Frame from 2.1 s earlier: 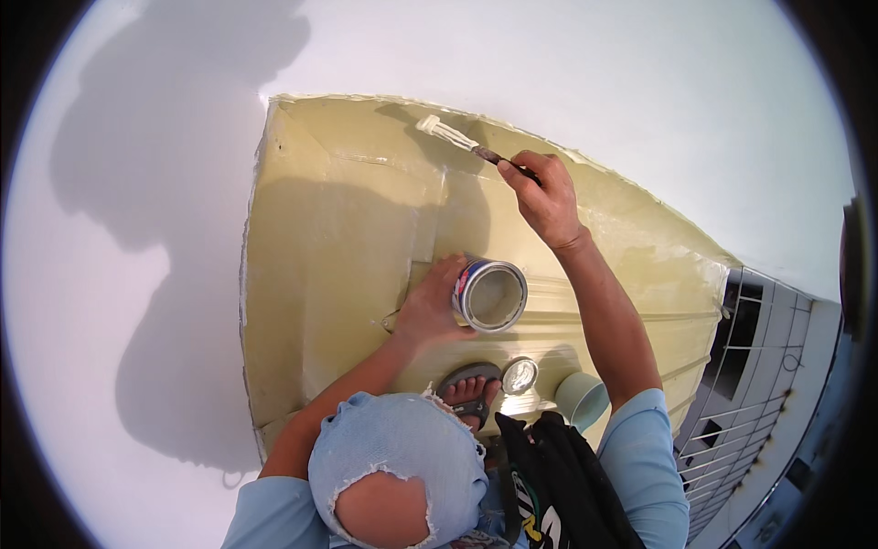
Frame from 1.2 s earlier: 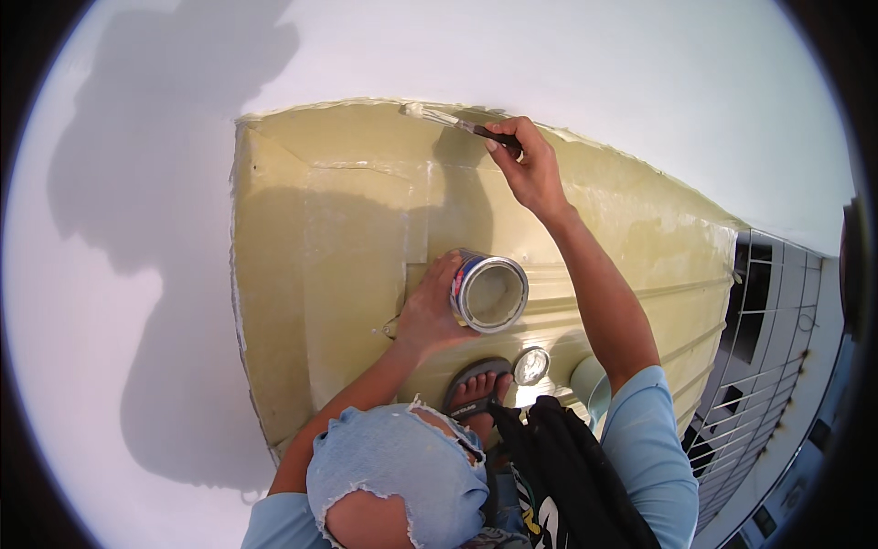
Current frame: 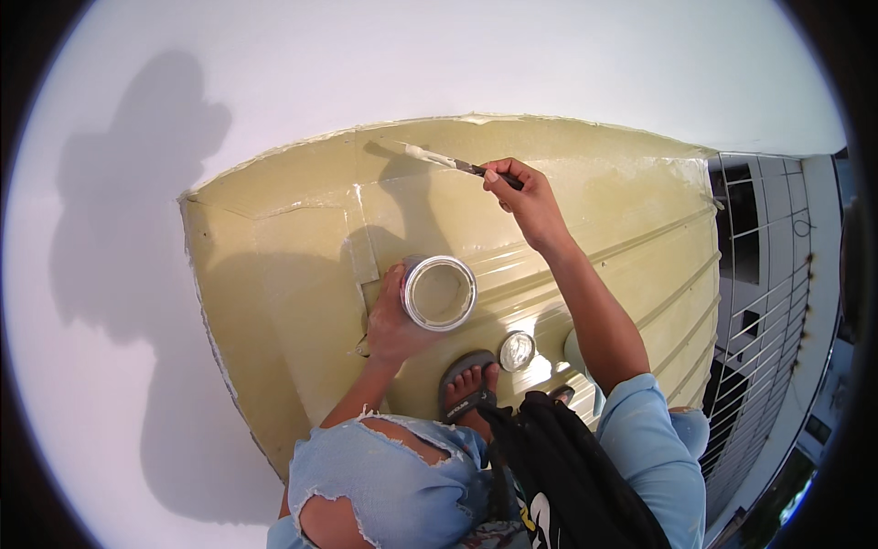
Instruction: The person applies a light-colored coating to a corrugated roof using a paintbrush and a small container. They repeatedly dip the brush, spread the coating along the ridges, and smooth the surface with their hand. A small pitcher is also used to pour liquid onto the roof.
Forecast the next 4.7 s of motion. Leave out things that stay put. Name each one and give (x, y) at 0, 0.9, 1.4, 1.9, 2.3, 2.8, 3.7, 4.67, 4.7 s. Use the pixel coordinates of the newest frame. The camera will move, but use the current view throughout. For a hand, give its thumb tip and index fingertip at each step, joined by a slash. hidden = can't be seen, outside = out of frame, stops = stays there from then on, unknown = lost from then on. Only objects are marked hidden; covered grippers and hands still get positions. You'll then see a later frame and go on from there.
narrow dark-handled applicator brush: (461, 166) (514, 248) (518, 198) (493, 168) (514, 228) (528, 165) (518, 151) (453, 159) (452, 159)
right hand: (485, 172)/(481, 177) (541, 246)/(532, 244) (513, 214)/(508, 206) (489, 190)/(483, 183) (533, 235)/(525, 232) (534, 180)/(522, 183) (523, 162)/(520, 171) (460, 172)/(466, 174) (459, 173)/(467, 172)

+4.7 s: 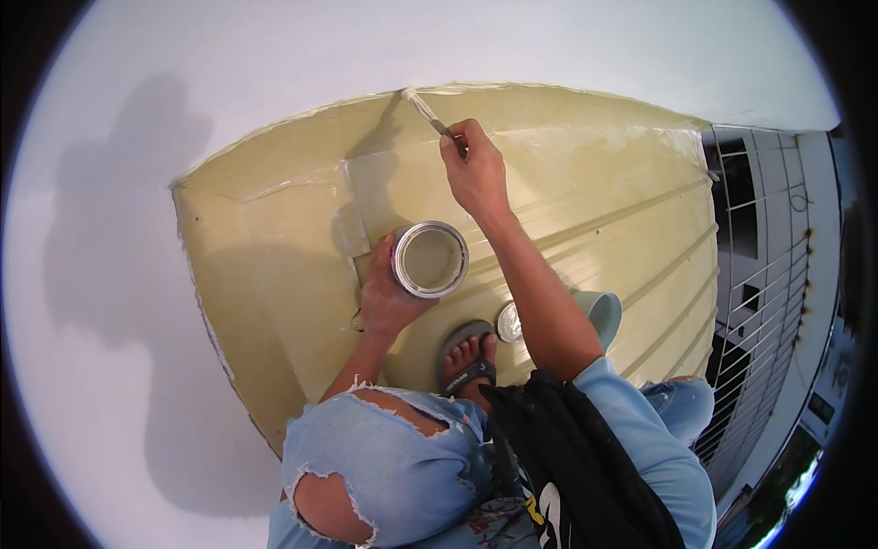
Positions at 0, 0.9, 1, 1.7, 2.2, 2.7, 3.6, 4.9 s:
narrow dark-handled applicator brush: (436, 124) (425, 103) (426, 103) (439, 103) (462, 110) (487, 127) (442, 123) (457, 122)
right hand: (444, 136)/(452, 136) (440, 109)/(442, 110) (441, 109)/(443, 115) (458, 103)/(456, 113) (483, 110)/(472, 128) (497, 132)/(485, 144) (451, 130)/(447, 144) (464, 138)/(471, 130)

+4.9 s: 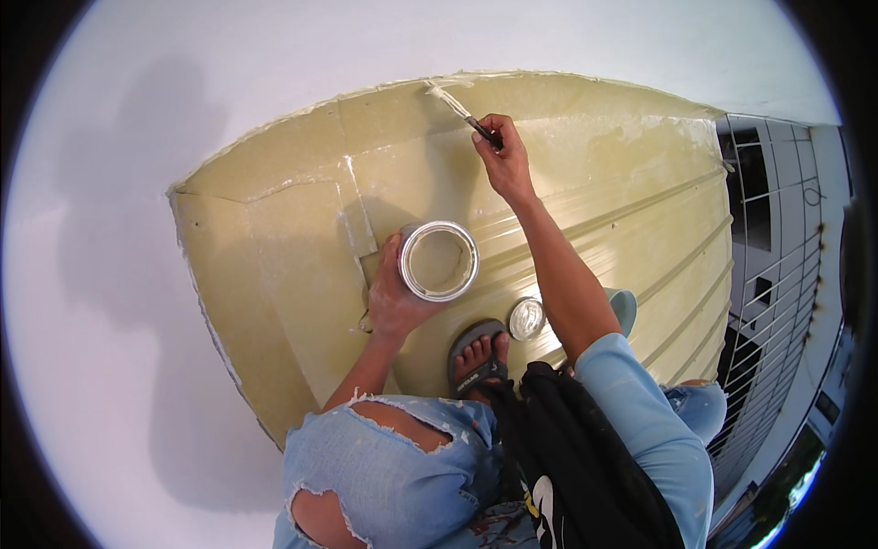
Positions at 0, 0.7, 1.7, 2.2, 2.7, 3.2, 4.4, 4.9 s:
small open metal can: (438, 261) (438, 261) (440, 258) (426, 255) (420, 257) (405, 252) (398, 261) (381, 265)
narrow dark-handled applicator brush: (466, 117) (473, 121) (482, 137) (426, 264) (430, 273) (418, 263) (414, 267) (396, 271)
left hand: (453, 289)/(395, 237) (447, 285)/(393, 235) (449, 287)/(395, 234) (444, 290)/(392, 236) (438, 287)/(387, 236) (420, 275)/(377, 236) (416, 284)/(381, 248) (400, 290)/(369, 257)
right hand: (474, 134)/(482, 126) (480, 138)/(487, 128) (504, 143)/(503, 141) (446, 284)/(442, 272) (504, 253)/(506, 247) (598, 322)/(598, 319) (596, 317)/(592, 321) (589, 176)/(591, 165)

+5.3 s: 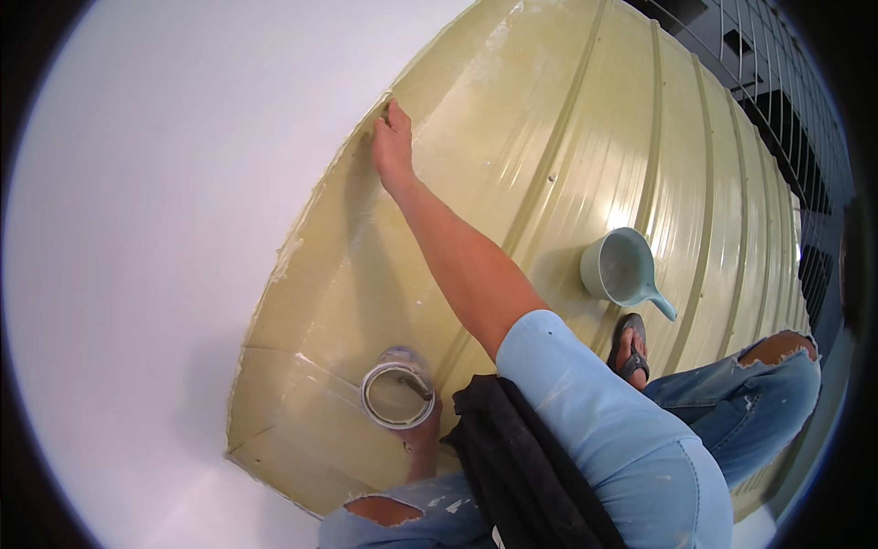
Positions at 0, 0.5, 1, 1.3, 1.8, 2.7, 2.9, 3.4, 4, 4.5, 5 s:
left hand: (429, 386)/(388, 375) (429, 387)/(386, 378) (430, 390)/(385, 381) (431, 391)/(386, 383) (433, 391)/(386, 382) (436, 392)/(391, 385) (438, 391)/(392, 384) (439, 389)/(394, 381) (439, 393)/(396, 384) (436, 393)/(403, 383) (436, 393)/(406, 382)
right hand: (379, 121)/(396, 98) (381, 109)/(396, 83) (387, 101)/(404, 77) (385, 109)/(400, 81) (390, 105)/(407, 77) (383, 128)/(389, 96) (377, 141)/(378, 111) (379, 134)/(383, 107) (375, 169)/(370, 126) (352, 180)/(357, 133) (352, 182)/(361, 134)

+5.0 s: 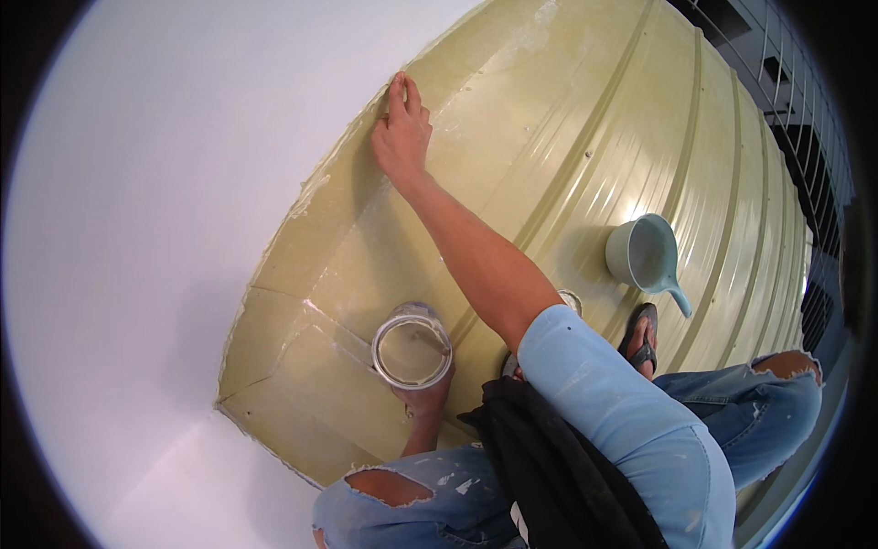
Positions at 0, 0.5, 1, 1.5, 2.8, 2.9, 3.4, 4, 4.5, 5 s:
small open metal can: (412, 349) (413, 349) (409, 348) (410, 348) (412, 348) (411, 348) (411, 333) (409, 324) (399, 327) (396, 323)
narrow dark-handled applicator brush: (432, 342) (435, 342) (430, 341) (431, 341) (432, 340) (431, 339) (427, 323) (426, 315) (415, 316) (413, 315)
left hand: (442, 356)/(413, 341) (444, 355)/(407, 341) (444, 355)/(406, 340) (444, 356)/(404, 340) (447, 355)/(406, 342) (446, 355)/(406, 343) (439, 337)/(406, 332) (439, 336)/(397, 330) (434, 335)/(379, 330) (429, 331)/(372, 330)
right hand: (386, 126)/(402, 79) (399, 108)/(417, 63) (399, 105)/(414, 64) (410, 92)/(423, 50) (377, 107)/(398, 81) (377, 128)/(392, 102) (650, 235)/(650, 244) (620, 225)/(621, 226) (625, 234)/(624, 230) (625, 224)/(630, 229)

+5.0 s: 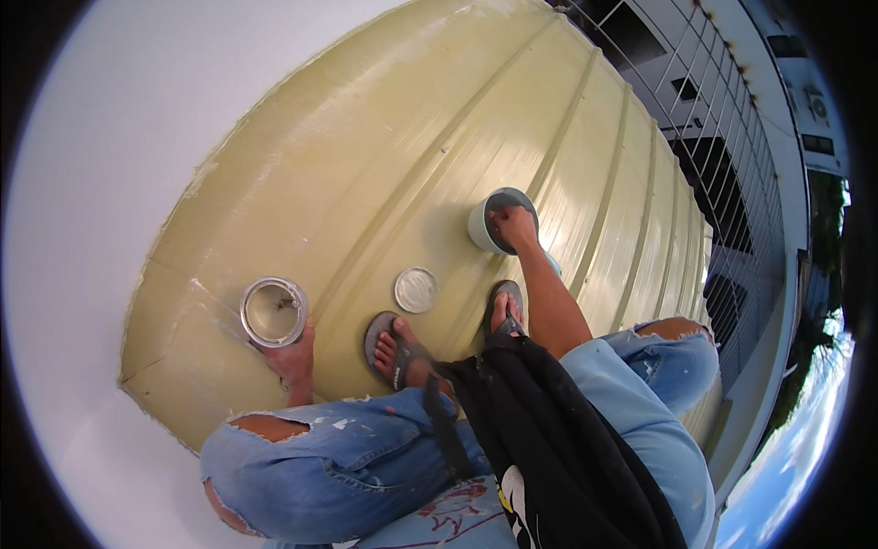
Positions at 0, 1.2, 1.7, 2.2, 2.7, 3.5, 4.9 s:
small open metal can: (273, 312) (280, 316) (289, 309) (297, 305) (293, 312) (300, 326) (300, 332)
narrow dark-handled applicator brush: (288, 303) (295, 306) (304, 299) (308, 298) (305, 304) (315, 317) (317, 322)
left hand: (304, 320)/(252, 317) (310, 323)/(255, 322) (319, 318)/(259, 313) (335, 314)/(270, 306) (323, 316)/(257, 309) (334, 332)/(272, 319) (329, 338)/(275, 325)
right hand: (489, 215)/(496, 221) (495, 226)/(500, 224) (519, 222)/(527, 222) (554, 187)/(559, 188) (306, 188)/(299, 152) (227, 193)/(216, 157) (261, 148)/(253, 115)

